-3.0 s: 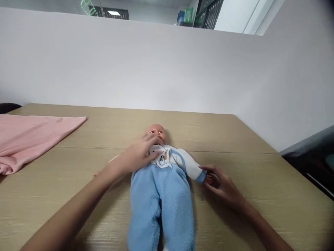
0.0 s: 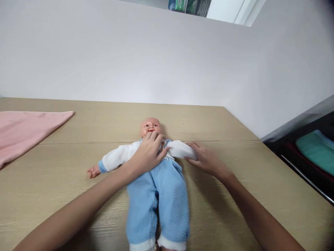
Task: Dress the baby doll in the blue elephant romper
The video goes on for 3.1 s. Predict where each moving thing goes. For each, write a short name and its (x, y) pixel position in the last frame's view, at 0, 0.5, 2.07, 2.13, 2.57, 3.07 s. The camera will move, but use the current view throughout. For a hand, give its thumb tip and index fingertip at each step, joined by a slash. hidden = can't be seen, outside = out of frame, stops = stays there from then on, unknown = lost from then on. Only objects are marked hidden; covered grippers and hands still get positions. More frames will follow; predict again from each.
baby doll in white clothes: (156, 166) (156, 161) (156, 161) (156, 161) (158, 160) (154, 165)
blue elephant romper: (158, 186) (159, 184) (162, 184) (162, 183) (166, 182) (154, 190)
left hand: (168, 147)/(167, 142) (134, 163)/(134, 164) (138, 164)/(132, 168) (138, 162)/(133, 167) (137, 158)/(133, 158) (138, 164)/(137, 162)
right hand: (186, 157)/(183, 145) (179, 153)/(177, 159) (181, 158)/(175, 155) (180, 158)/(175, 154) (188, 153)/(183, 152) (183, 152)/(179, 145)

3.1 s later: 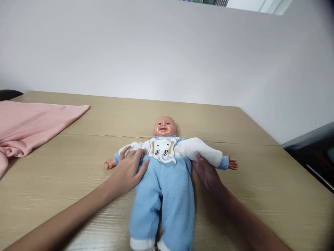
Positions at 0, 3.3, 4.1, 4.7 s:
baby doll in white clothes: (163, 162) (143, 147) stops
blue elephant romper: (162, 187) (132, 182) (133, 181) (138, 175)
left hand: (148, 160)/(146, 157) (126, 132)/(125, 134) stops
right hand: (194, 151)/(189, 145) (152, 148)/(151, 145) (149, 154)/(152, 155) (164, 162)/(166, 164)

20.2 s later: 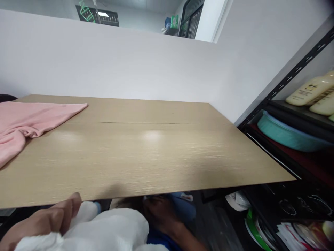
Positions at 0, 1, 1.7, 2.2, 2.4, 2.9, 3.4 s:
baby doll in white clothes: hidden (145, 206) (146, 164) (149, 141) (149, 130) stops
blue elephant romper: (183, 206) hidden (175, 194) hidden hidden hidden hidden
right hand: (148, 207)/(145, 209) (168, 196)/(168, 169) (164, 150)/(160, 148) (171, 141)/(171, 133) (172, 143)/(174, 136) stops

